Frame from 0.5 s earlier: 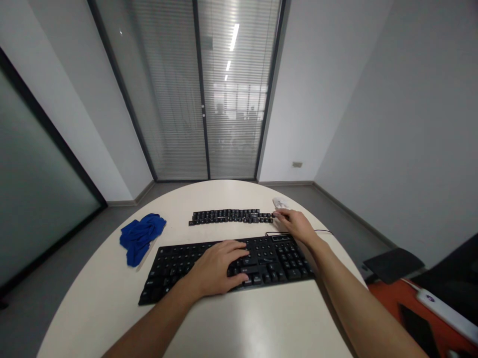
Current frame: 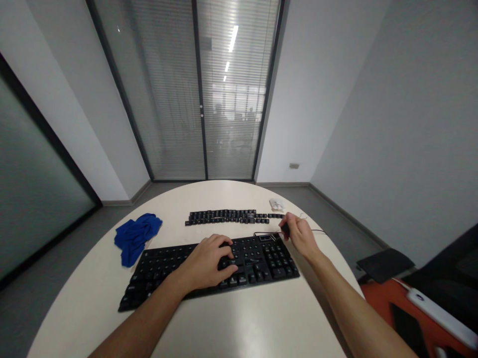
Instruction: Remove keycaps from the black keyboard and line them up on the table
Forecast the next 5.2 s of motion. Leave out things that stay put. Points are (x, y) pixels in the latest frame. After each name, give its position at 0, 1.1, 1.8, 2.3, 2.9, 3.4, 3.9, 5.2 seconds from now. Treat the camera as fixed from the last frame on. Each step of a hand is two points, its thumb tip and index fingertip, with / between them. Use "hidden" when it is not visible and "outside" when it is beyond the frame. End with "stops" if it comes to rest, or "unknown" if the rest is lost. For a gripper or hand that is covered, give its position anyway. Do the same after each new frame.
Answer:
keycap puller with black handle: (285, 229) (271, 234) (271, 237) (271, 238) (271, 240) (269, 236) (268, 233) (254, 235)
black keycap: hidden hidden hidden hidden (264, 250) (264, 250) (264, 249) (246, 252)
left hand: (234, 267)/(233, 261) (233, 262)/(229, 261) (232, 261)/(229, 261) (233, 261)/(229, 261) (232, 261)/(229, 261) (232, 261)/(229, 261) (232, 261)/(229, 261) (243, 257)/(246, 252)
right hand: (287, 213)/(280, 228) (267, 228)/(268, 227) (266, 232)/(268, 236) (260, 242)/(264, 246) (264, 248)/(262, 249) (262, 245)/(264, 246) (262, 242)/(264, 245) (245, 242)/(246, 235)

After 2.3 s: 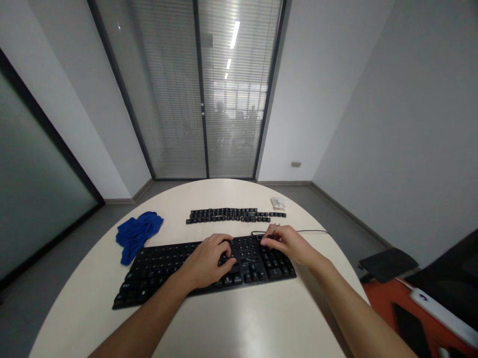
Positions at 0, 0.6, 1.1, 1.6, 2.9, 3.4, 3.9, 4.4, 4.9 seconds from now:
keycap puller with black handle: (271, 237) (271, 239) (270, 235) (269, 232) (255, 234) (254, 235) (253, 240) (255, 243) (288, 219)
black keycap: hidden (265, 249) (265, 249) (264, 248) (246, 251) (245, 250) (241, 242) (243, 243) (276, 216)
left hand: (232, 260)/(229, 260) (232, 260)/(229, 260) (232, 259)/(229, 259) (232, 259)/(229, 259) (243, 255)/(246, 251) (243, 254)/(246, 250) (240, 248)/(240, 242) (240, 248)/(242, 241) (242, 256)/(245, 245)
right hand: (260, 241)/(264, 244) (264, 247)/(262, 248) (262, 244)/(264, 244) (262, 241)/(264, 243) (245, 241)/(246, 234) (250, 230)/(250, 236) (246, 244)/(241, 239) (248, 248)/(243, 243) (280, 220)/(280, 217)

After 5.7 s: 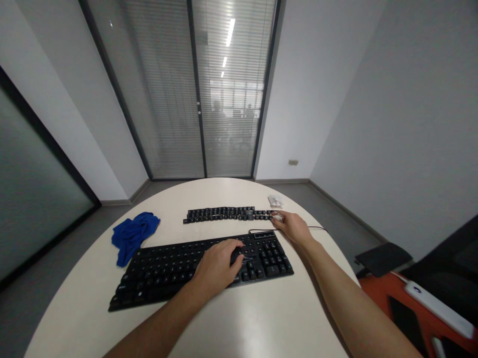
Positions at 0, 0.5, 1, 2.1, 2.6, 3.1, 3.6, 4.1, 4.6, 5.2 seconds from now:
keycap puller with black handle: (279, 218) (283, 221) (276, 229) (274, 232) (272, 230) (272, 229) (275, 232) (277, 229) (262, 232) (259, 236)
black keycap: hidden hidden hidden (269, 245) (269, 245) (269, 245) (269, 245) (269, 244) (250, 243) (243, 244)
left hand: (239, 255)/(244, 247) (245, 268)/(248, 253) (244, 265)/(248, 252) (243, 263)/(248, 253) (243, 263)/(248, 254) (243, 263)/(247, 255) (244, 263)/(248, 255) (244, 263)/(248, 255) (241, 254)/(242, 243) (239, 250)/(242, 243)
right hand: (273, 220)/(273, 216) (285, 209)/(276, 219) (270, 218)/(272, 231) (268, 237)/(270, 243) (269, 236)/(268, 243) (268, 235)/(269, 243) (269, 240)/(274, 243) (269, 236)/(268, 240) (254, 237)/(249, 236) (249, 240)/(241, 239)

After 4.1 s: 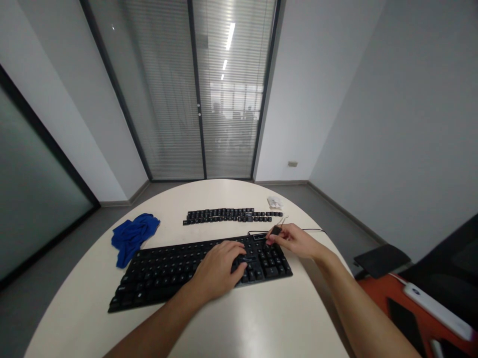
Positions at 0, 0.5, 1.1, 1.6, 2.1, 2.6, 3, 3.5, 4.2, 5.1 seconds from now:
keycap puller with black handle: (276, 231) (261, 233) (258, 237) (255, 235) (253, 232) (254, 233) (251, 239) (254, 243) (285, 219) (281, 220)
black keycap: (268, 246) (249, 244) (243, 245) (241, 246) (242, 248) (239, 247) (239, 243) (242, 245) (279, 218) (274, 219)
left hand: (243, 265)/(247, 256) (240, 256)/(241, 244) (238, 251)/(241, 245) (238, 249)/(241, 246) (240, 252)/(247, 248) (239, 251)/(243, 246) (239, 250)/(237, 243) (241, 252)/(239, 246) (241, 258)/(243, 250) (240, 259)/(243, 252)
right hand: (268, 237)/(267, 242) (253, 239)/(249, 237) (248, 241)/(240, 241) (246, 241)/(242, 241) (244, 239)/(244, 236) (253, 227)/(249, 236) (244, 242)/(241, 239) (246, 249)/(241, 244) (281, 219)/(282, 217) (277, 220)/(277, 216)

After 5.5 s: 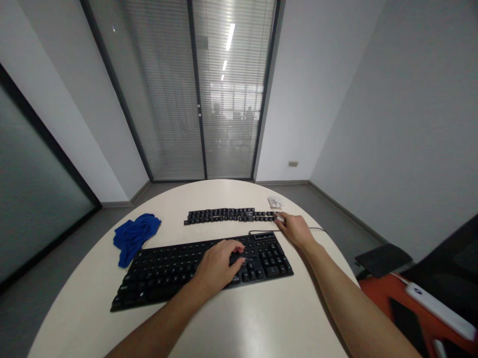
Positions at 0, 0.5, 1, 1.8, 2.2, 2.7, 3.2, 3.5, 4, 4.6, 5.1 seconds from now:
keycap puller with black handle: (282, 220) (281, 220) (288, 216) (278, 230) (277, 231) (276, 230) (279, 229) (280, 226) (254, 234) stops
black keycap: hidden hidden hidden (273, 245) (273, 245) (273, 245) (273, 245) (272, 241) (242, 246) stops
left hand: (240, 259)/(244, 253) (239, 259)/(243, 253) (245, 268)/(250, 253) (246, 270)/(248, 261) (247, 267)/(249, 261) (246, 266)/(249, 262) (246, 265)/(249, 262) (245, 264)/(249, 258) (242, 253)/(242, 244) (238, 252)/(242, 244) (240, 253)/(245, 248)
right hand: (277, 220)/(277, 216) (277, 219)/(277, 216) (282, 210)/(278, 214) (272, 217)/(275, 230) (268, 239)/(270, 240) (272, 238)/(274, 244) (272, 237)/(274, 243) (273, 233)/(273, 238) (245, 239)/(242, 237) stops

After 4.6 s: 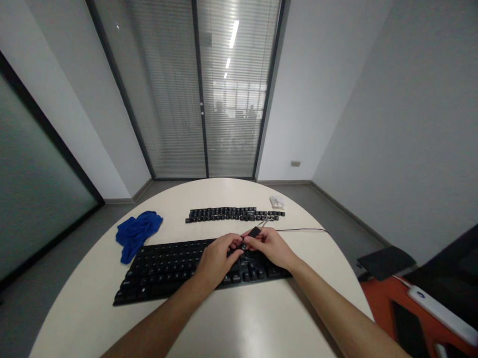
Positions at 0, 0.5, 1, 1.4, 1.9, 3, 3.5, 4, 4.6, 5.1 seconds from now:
keycap puller with black handle: (254, 233) (253, 232) (259, 230) (252, 239) (254, 243) (287, 219) (291, 216) (289, 218) (289, 228) (287, 229)
black keycap: (243, 246) (243, 248) (239, 242) (240, 241) (242, 244) (281, 219) stops
left hand: (239, 250)/(243, 243) (241, 252)/(246, 247) (240, 248)/(239, 242) (240, 248)/(238, 242) (239, 250)/(240, 244) (237, 250)/(239, 244) (241, 256)/(244, 257) (250, 276)/(251, 266) (251, 291)/(253, 269) (253, 290)/(254, 268)
right hand: (244, 239)/(241, 239) (243, 239)/(241, 237) (254, 228)/(247, 231) (244, 245)/(239, 241) (246, 250)/(240, 245) (284, 220)/(283, 216) (285, 214)/(283, 214) (278, 218)/(281, 227) (285, 215)/(283, 227) (283, 214)/(280, 227)

